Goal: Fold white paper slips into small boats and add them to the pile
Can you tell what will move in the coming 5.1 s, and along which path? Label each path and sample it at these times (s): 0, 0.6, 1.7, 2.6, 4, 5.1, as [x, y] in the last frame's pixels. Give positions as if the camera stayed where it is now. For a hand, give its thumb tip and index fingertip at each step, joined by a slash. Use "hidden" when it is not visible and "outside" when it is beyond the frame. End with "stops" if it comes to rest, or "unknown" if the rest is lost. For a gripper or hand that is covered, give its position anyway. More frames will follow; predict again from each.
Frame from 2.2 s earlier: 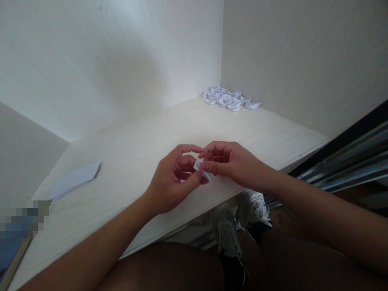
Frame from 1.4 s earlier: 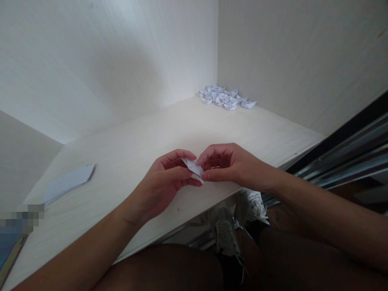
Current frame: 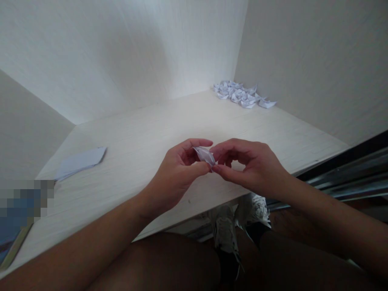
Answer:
folded white paper slip: [206, 156] [201, 152] [200, 151] [200, 151] [205, 154] [208, 149]
left hand: [217, 165]/[213, 145] [210, 156]/[205, 138] [210, 157]/[205, 137] [209, 156]/[205, 135] [211, 161]/[210, 136] [211, 151]/[204, 137]
right hand: [211, 168]/[210, 157] [208, 156]/[211, 158] [209, 152]/[210, 155] [209, 154]/[209, 153] [209, 160]/[215, 150] [222, 171]/[222, 153]

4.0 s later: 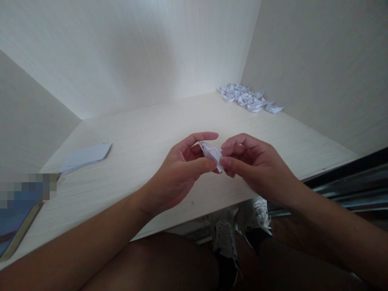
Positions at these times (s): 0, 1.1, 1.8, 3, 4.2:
folded white paper slip: [212, 155] [217, 150] [225, 147] [230, 151] [240, 174]
left hand: [219, 163]/[218, 138] [221, 153]/[213, 138] [213, 143]/[218, 139] [214, 149]/[219, 145] [216, 167]/[225, 164]
right hand: [217, 162]/[222, 152] [231, 174]/[231, 155] [243, 143]/[240, 144] [248, 150]/[247, 156] [257, 176]/[262, 181]

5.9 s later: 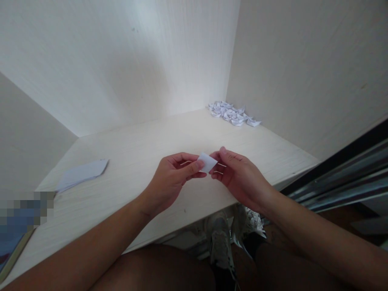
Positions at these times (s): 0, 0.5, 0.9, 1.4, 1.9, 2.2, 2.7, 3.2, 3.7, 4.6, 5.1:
folded white paper slip: [207, 162] [202, 161] [203, 166] [202, 172] [202, 173] [205, 169] [204, 170] [200, 171] [200, 172] [210, 173] [209, 171]
left hand: [205, 162]/[204, 161] [205, 163]/[197, 159] [204, 168]/[206, 165] [204, 167]/[206, 168] [202, 169]/[205, 170] [202, 168]/[206, 170] [200, 168]/[206, 170] [202, 164]/[198, 165] [202, 165]/[196, 162] [207, 170]/[205, 169] [207, 167]/[203, 166]
right hand: [217, 149]/[211, 160] [205, 164]/[204, 161] [213, 169]/[208, 171] [205, 169]/[205, 171] [204, 171]/[204, 172] [204, 170]/[207, 167] [204, 170]/[208, 165] [200, 171]/[201, 169] [199, 177]/[200, 172] [197, 177]/[198, 184] [196, 179]/[198, 185]

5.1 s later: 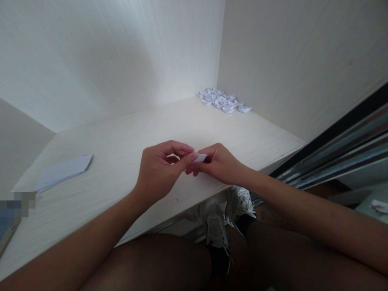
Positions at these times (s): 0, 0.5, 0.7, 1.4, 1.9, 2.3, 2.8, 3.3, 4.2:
folded white paper slip: [199, 158] [194, 150] [193, 151] [197, 155] [198, 161] [197, 154] [199, 154] [197, 149] [195, 146]
left hand: [198, 154]/[193, 154] [197, 156]/[190, 147] [200, 160]/[194, 149] [201, 164]/[201, 149] [202, 171]/[204, 158] [200, 165]/[201, 153] [202, 165]/[204, 155] [195, 157]/[196, 153] [191, 149]/[193, 148]
right hand: [187, 167]/[190, 172] [194, 155]/[200, 161] [195, 154]/[199, 161] [200, 151]/[201, 158] [200, 156]/[203, 163] [202, 160]/[200, 151] [200, 161]/[200, 154] [202, 153]/[200, 152] [198, 148]/[199, 148]

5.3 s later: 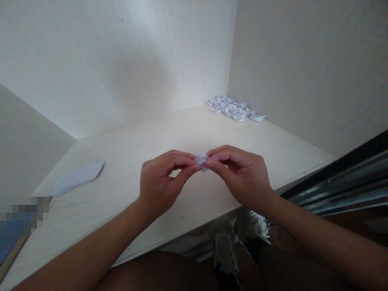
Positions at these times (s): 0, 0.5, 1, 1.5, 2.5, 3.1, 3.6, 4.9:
folded white paper slip: [202, 161] [202, 161] [203, 172] [203, 171] [201, 164] [204, 166] [203, 167] [206, 170]

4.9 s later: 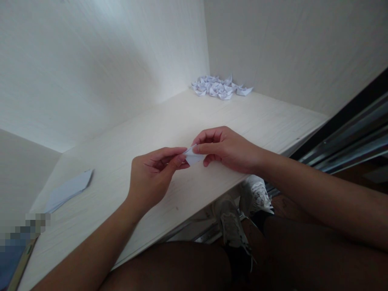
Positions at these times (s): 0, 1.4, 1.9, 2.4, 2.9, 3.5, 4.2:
folded white paper slip: [193, 155] [184, 144] [179, 147] [176, 147] [169, 146] [169, 150] [169, 143]
left hand: [186, 154]/[187, 150] [180, 155]/[185, 144] [184, 154]/[181, 133] [179, 159]/[175, 137] [175, 156]/[179, 135] [169, 155]/[170, 141] [160, 137]/[161, 137]
right hand: [192, 150]/[193, 150] [188, 148]/[184, 153] [183, 146]/[174, 152] [179, 151]/[168, 162] [174, 145]/[167, 155] [160, 143]/[169, 147] [166, 140]/[175, 133]

